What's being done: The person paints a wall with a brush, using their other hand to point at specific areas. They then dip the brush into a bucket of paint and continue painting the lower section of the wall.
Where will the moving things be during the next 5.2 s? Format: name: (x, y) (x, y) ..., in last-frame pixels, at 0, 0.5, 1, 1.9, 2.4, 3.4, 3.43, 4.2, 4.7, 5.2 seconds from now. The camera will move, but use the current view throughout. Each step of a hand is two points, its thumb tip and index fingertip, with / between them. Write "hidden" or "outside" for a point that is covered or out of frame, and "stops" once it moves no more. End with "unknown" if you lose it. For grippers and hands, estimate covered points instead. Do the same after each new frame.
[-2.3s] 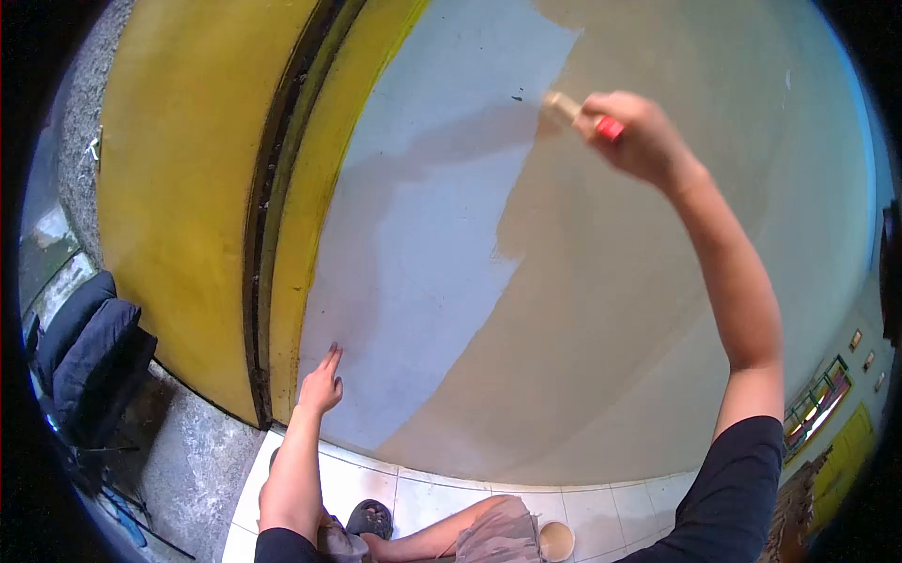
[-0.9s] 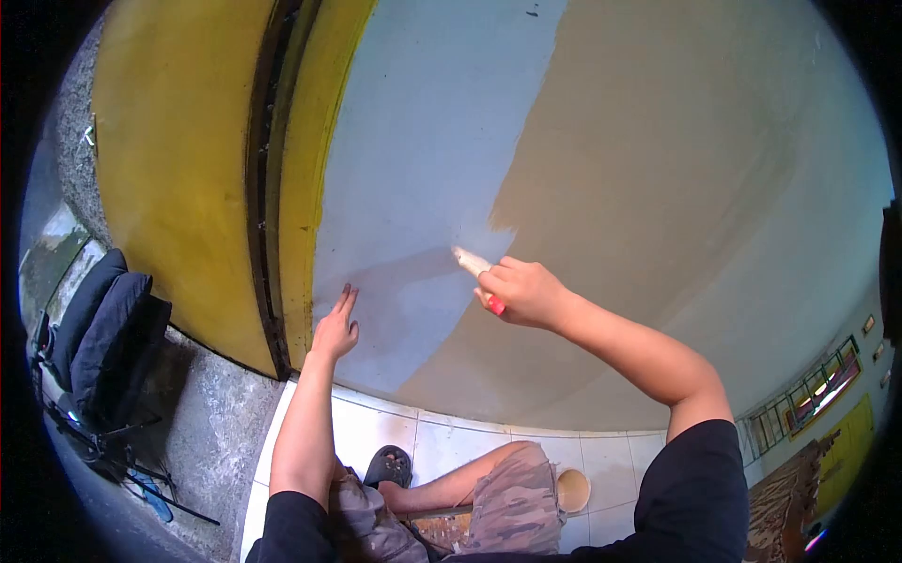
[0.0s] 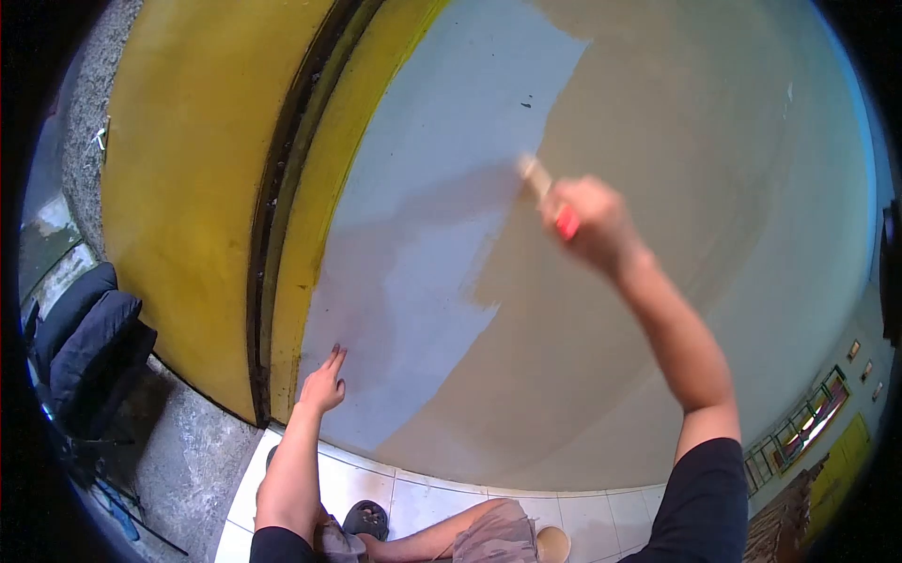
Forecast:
paintbrush with red-tipped handle: (545, 193) (499, 270) (546, 149) (542, 173) (547, 151) (491, 277) (482, 301) (480, 339) (490, 275) (523, 206)
right hand: (548, 206)/(560, 208) (502, 282)/(510, 278) (549, 162)/(555, 160) (543, 189)/(541, 186) (549, 167)/(554, 162) (495, 302)/(497, 298) (487, 321)/(490, 316) (485, 356)/(487, 351) (493, 298)/(491, 293) (527, 218)/(537, 217)

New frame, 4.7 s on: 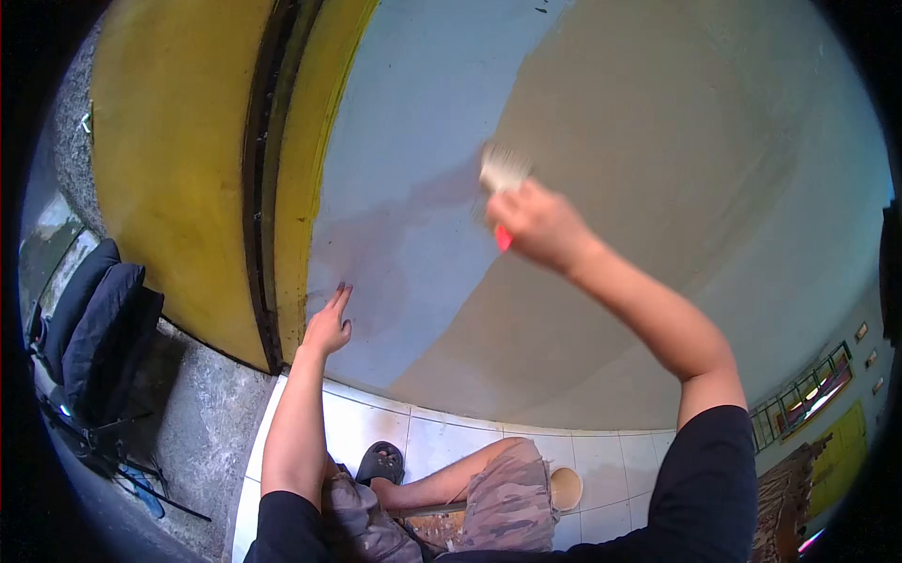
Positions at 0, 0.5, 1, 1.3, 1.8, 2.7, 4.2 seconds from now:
paintbrush with red-tipped handle: (505, 191) (542, 111) (550, 142) outside (526, 215) (507, 246) (477, 268)
right hand: (508, 218)/(506, 212) (547, 125)/(558, 124) (566, 148)/(574, 149) outside (538, 228)/(550, 224) (517, 264)/(523, 259) (478, 285)/(491, 283)

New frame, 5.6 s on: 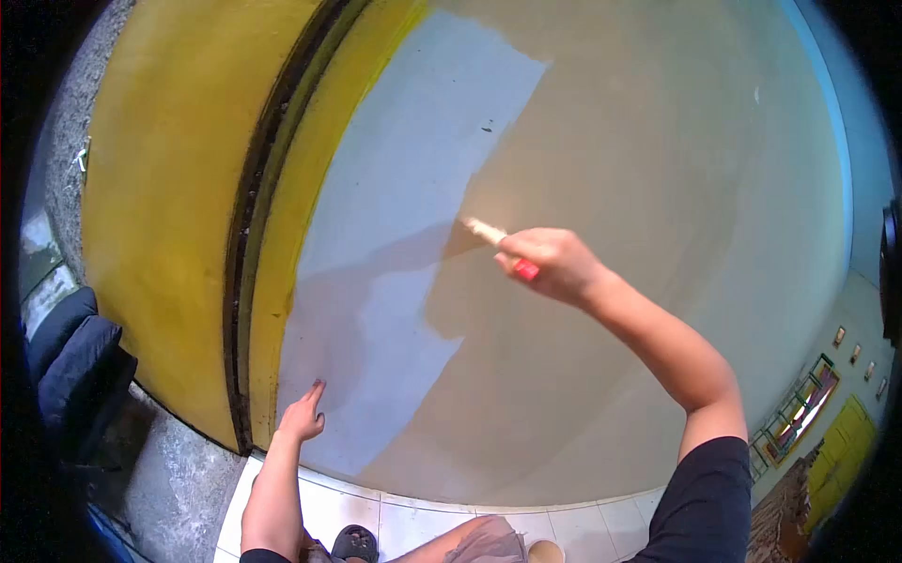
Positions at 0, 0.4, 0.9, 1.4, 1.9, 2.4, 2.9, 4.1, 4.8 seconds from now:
paintbrush with red-tipped handle: (499, 242) (559, 130) (566, 111) (432, 384) (456, 348) (463, 355) (430, 399) (448, 351) (458, 341)
left hand: (320, 416)/(320, 381) (320, 418)/(321, 382) (320, 418)/(323, 381) (319, 419)/(325, 382) (316, 420)/(321, 385) (320, 422)/(326, 388) (320, 424)/(325, 388) (322, 423)/(320, 392) (320, 435)/(322, 404)
right hand: (507, 257)/(511, 254) (561, 142)/(566, 135) (566, 119)/(570, 108) (434, 399)/(445, 396) (459, 371)/(456, 362) (464, 368)/(470, 365) (434, 422)/(433, 414) (424, 363)/(439, 358) (452, 331)/(451, 331)

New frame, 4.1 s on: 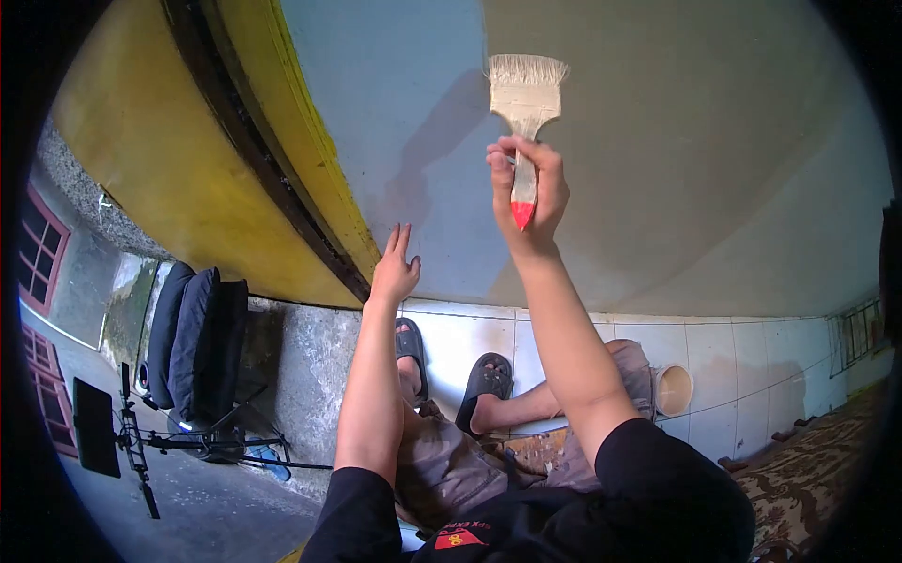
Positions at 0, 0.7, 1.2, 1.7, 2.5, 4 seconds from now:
paintbrush with red-tipped handle: (526, 129) (537, 112) (510, 203) outside hidden (523, 243)
left hand: (415, 260)/(405, 224) (419, 274)/(415, 236) (413, 279)/(408, 240) (415, 280)/(410, 243) unknown
right hand: (493, 157)/(514, 144) (521, 97)/(522, 99) (501, 211)/(501, 210) (547, 5)/(547, 12) unknown

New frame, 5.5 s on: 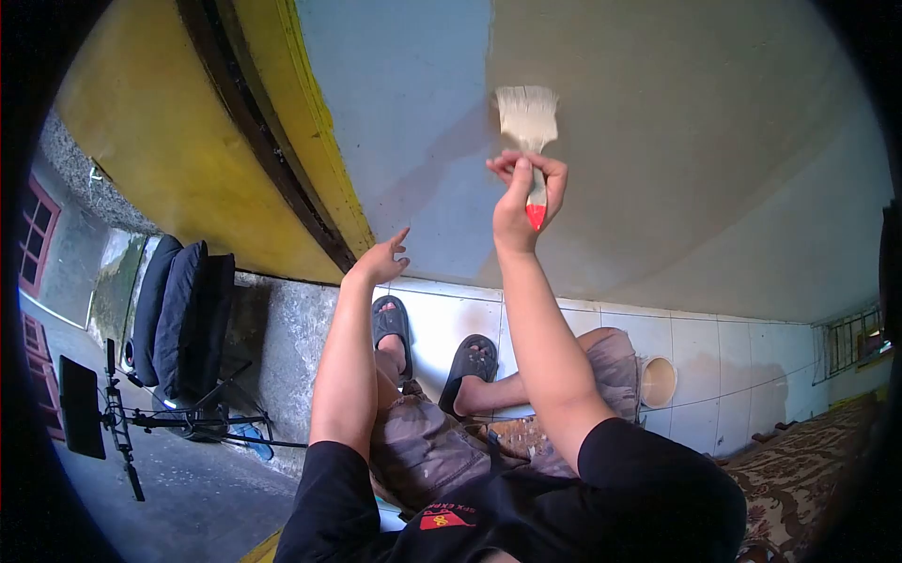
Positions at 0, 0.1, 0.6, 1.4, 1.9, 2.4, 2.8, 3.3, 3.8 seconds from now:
paintbrush with red-tipped handle: (531, 146) (523, 181) (555, 151) (504, 164) (580, 90) (518, 134) (531, 44) (509, 178) (540, 21)
left hand: (405, 264)/(406, 226) (404, 263)/(405, 226) (404, 265)/(405, 226) (403, 265)/(404, 227) (413, 264)/(414, 225) (418, 262)/(424, 226) stops
right hand: (525, 160)/(527, 156) (517, 187)/(520, 185) (554, 148)/(554, 148) (493, 173)/(497, 172) (582, 130)/(595, 94) (539, 166)/(522, 149) (548, 58)/(539, 44) (521, 209)/(511, 194) (565, 40)/(556, 28)

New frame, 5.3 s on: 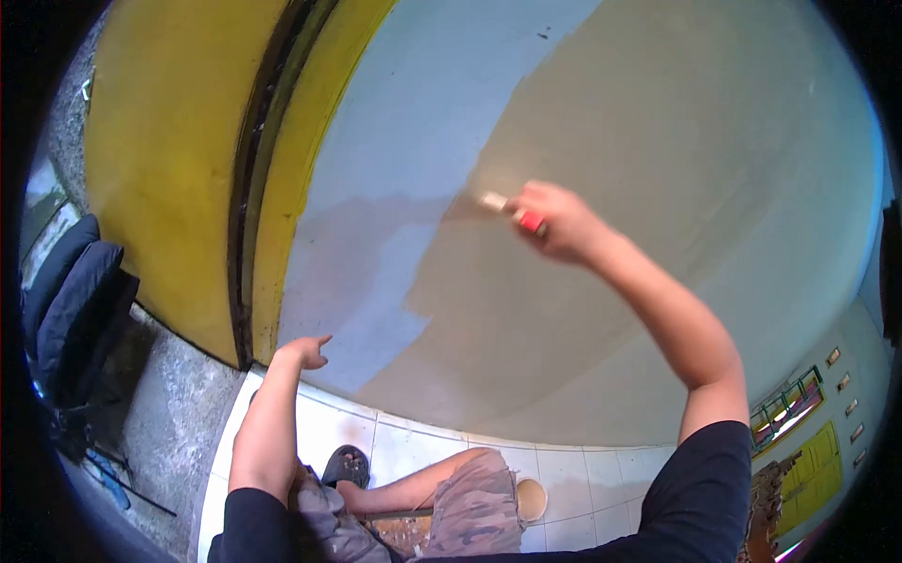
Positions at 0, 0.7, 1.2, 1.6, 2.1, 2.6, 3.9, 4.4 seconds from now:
paintbrush with red-tipped handle: (510, 210) (414, 319) (427, 314) (406, 350) (421, 335) (394, 421) (427, 358) (413, 349)
left hand: (322, 363)/(328, 334) (318, 361)/(326, 331) (321, 358)/(328, 329) (320, 364)/(328, 335) (324, 362)/(332, 333) (306, 370)/(311, 341) (307, 371)/(308, 353) (307, 371)/(307, 356)
right hand: (521, 222)/(516, 215) (418, 342)/(414, 333) (435, 335)/(424, 320) (408, 367)/(404, 356) (422, 354)/(418, 344) (412, 421)/(403, 423) (434, 363)/(430, 362) (415, 362)/(414, 358)

